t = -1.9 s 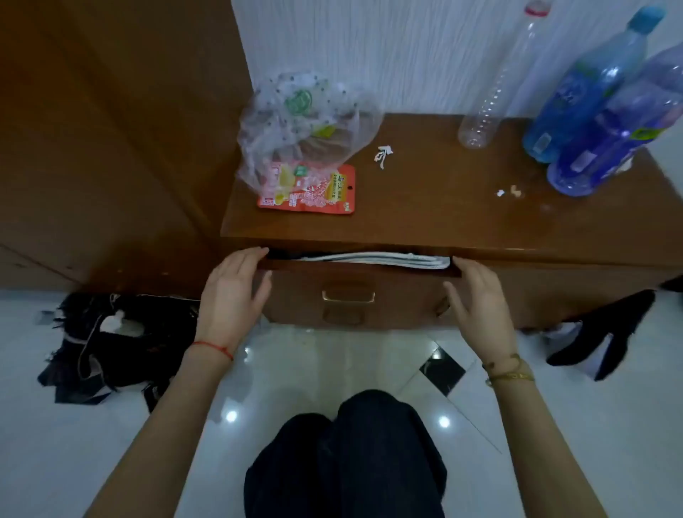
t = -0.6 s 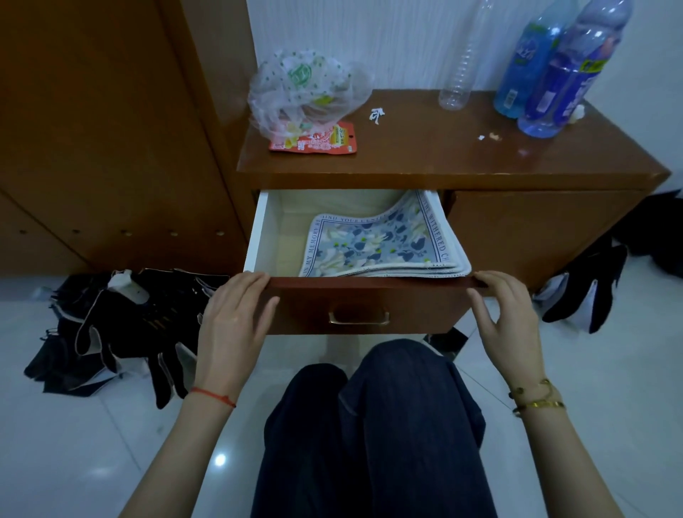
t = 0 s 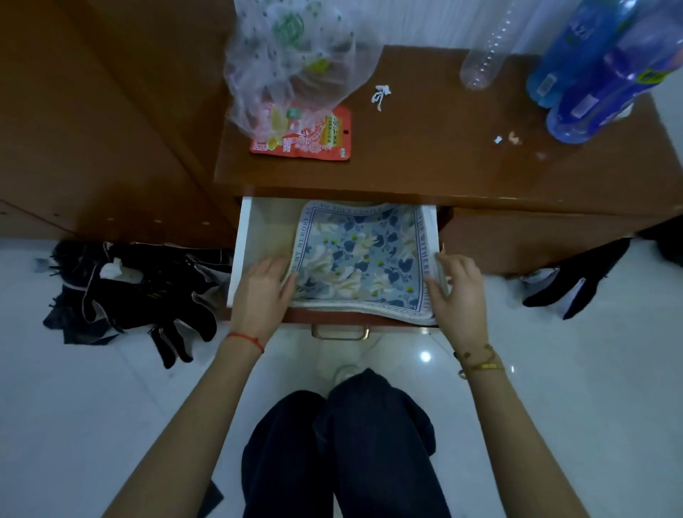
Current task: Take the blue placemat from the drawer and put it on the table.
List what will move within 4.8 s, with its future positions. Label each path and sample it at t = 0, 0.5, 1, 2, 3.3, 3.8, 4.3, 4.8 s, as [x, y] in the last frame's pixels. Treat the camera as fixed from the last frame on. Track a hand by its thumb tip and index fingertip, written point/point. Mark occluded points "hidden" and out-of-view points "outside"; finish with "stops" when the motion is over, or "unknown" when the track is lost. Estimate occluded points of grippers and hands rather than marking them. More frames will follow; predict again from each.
blue floral placemat: [361, 260] [354, 293] [356, 299] [368, 285] outside outside hidden hidden
left hand: [292, 272]/[289, 264] [296, 281]/[281, 283] [290, 290]/[285, 290] [203, 294]/[214, 221] unknown
right hand: [429, 277]/[437, 254] [432, 278]/[436, 250] [430, 281]/[438, 255] [622, 348]/[617, 313] unknown

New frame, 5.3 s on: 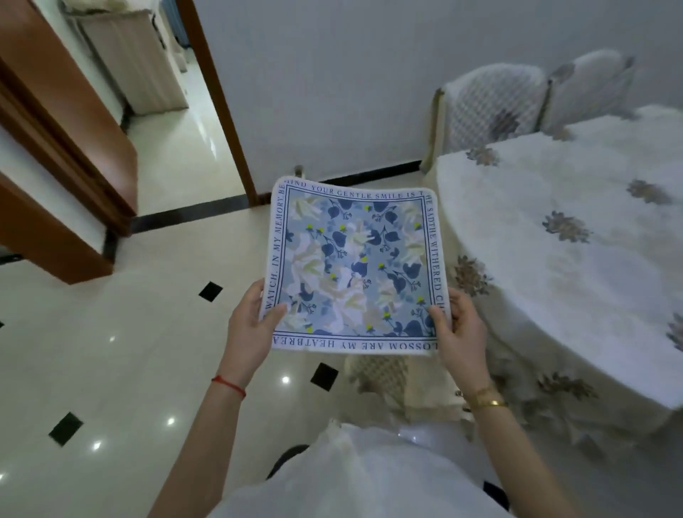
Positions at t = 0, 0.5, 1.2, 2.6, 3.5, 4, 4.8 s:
blue floral placemat: [355, 267] [433, 224] [527, 227] [534, 253] [532, 261] [534, 259] [538, 252]
left hand: [286, 304]/[285, 280] [369, 215]/[377, 201] [479, 196]/[478, 194] [530, 214]/[540, 209] [534, 219]/[544, 206] [516, 227]/[526, 216] [481, 231]/[490, 221]
right hand: [432, 307]/[435, 294] [475, 277]/[483, 270] [548, 273]/[558, 274] [571, 260]/[582, 262] [594, 271]/[620, 273] [569, 280]/[594, 282] [542, 293]/[570, 301]

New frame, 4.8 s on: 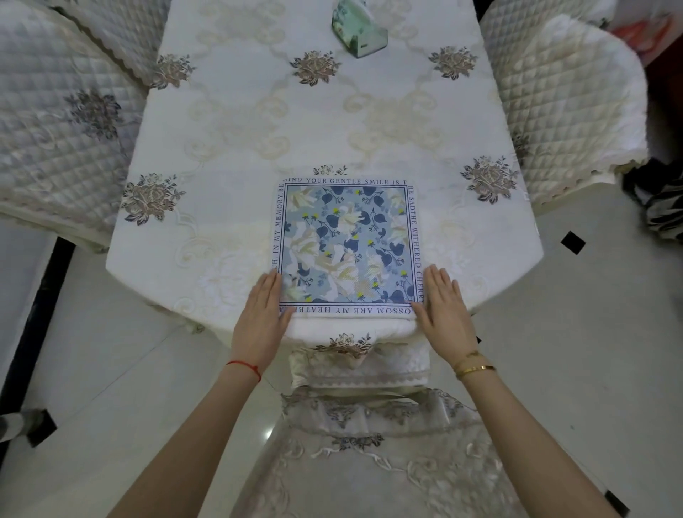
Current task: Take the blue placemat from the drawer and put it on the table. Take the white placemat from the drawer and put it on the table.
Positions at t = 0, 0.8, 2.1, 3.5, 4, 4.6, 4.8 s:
left hand: [291, 304]/[277, 274] [321, 219]/[314, 191] [292, 324]/[285, 293] outside outside outside outside
right hand: [416, 298]/[429, 268] [359, 214]/[363, 187] [435, 316]/[440, 286] outside outside outside outside

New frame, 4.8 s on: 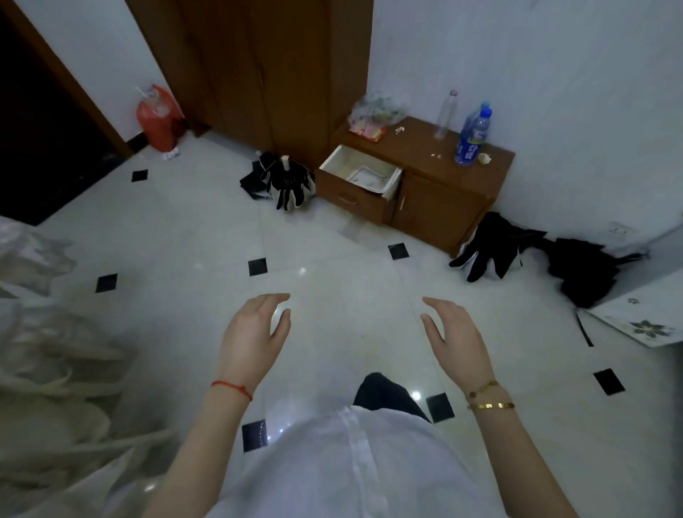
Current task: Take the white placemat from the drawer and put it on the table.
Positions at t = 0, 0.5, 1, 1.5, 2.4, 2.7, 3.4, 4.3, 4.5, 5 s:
white floral placemat printed 'Beautiful': [368, 178] [368, 178] [368, 178] [368, 178] [365, 180] [366, 179] [361, 157] [400, 102] [414, 118] [434, 238]
left hand: [283, 313]/[284, 301] [315, 146]/[315, 140] [324, 93]/[326, 88] [336, 90]/[341, 86] [340, 181]/[335, 182] [339, 179]/[336, 181] [334, 153]/[336, 153] [371, 81]/[385, 77] [394, 92]/[409, 89] [441, 197]/[457, 203]
right hand: [426, 316]/[426, 301] [413, 154]/[413, 151] [397, 116]/[400, 114] [390, 113]/[395, 114] [383, 183]/[391, 180] [383, 182]/[392, 179] [382, 168]/[384, 163] [394, 130]/[404, 130] [394, 145]/[404, 149] [378, 258]/[385, 272]

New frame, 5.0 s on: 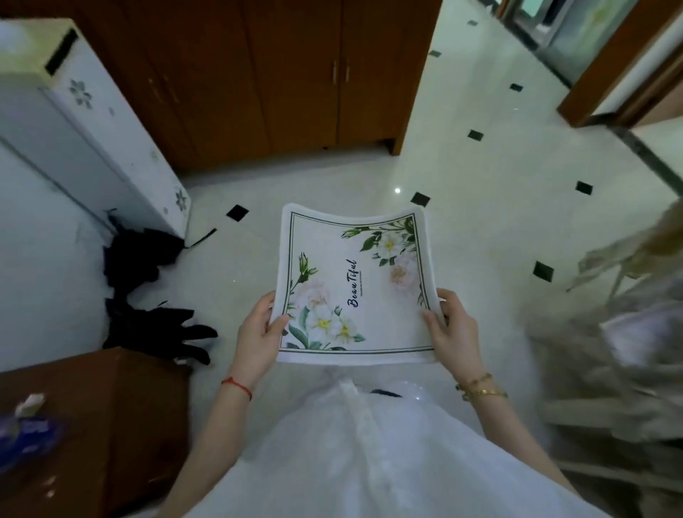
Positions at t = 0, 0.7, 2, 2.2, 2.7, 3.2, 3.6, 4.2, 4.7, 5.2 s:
white floral placemat printed 'Beautiful': [354, 284] [493, 143] outside outside outside outside outside outside outside outside
left hand: [285, 319]/[289, 294] [438, 140]/[450, 126] outside outside outside outside outside outside outside outside
right hand: [425, 311]/[432, 295] [531, 181]/[543, 176] outside outside outside outside outside outside outside outside

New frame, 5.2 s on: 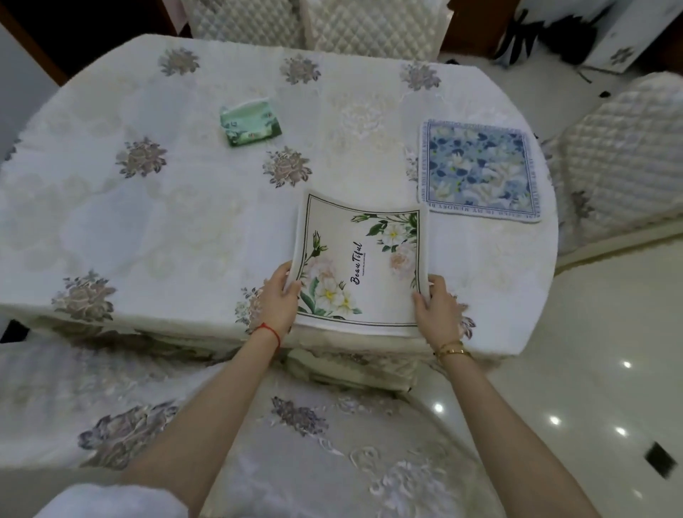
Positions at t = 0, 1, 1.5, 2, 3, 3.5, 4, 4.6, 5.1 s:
white floral placemat printed 'Beautiful': [359, 264] [343, 262] stops
left hand: [297, 283]/[296, 267] [280, 291]/[274, 269] [277, 292]/[268, 269] [275, 267]/[272, 249] [309, 227]/[305, 200] [315, 225]/[306, 202] [316, 245]/[308, 219] [316, 276]/[310, 246] [316, 308]/[311, 274]
right hand: [416, 294]/[427, 281] [402, 293]/[413, 281] [398, 297]/[409, 285] [398, 284]/[411, 268] [379, 231]/[385, 210] [385, 234]/[395, 212] [362, 249]/[370, 225] [357, 278]/[367, 249] [351, 308]/[362, 277]

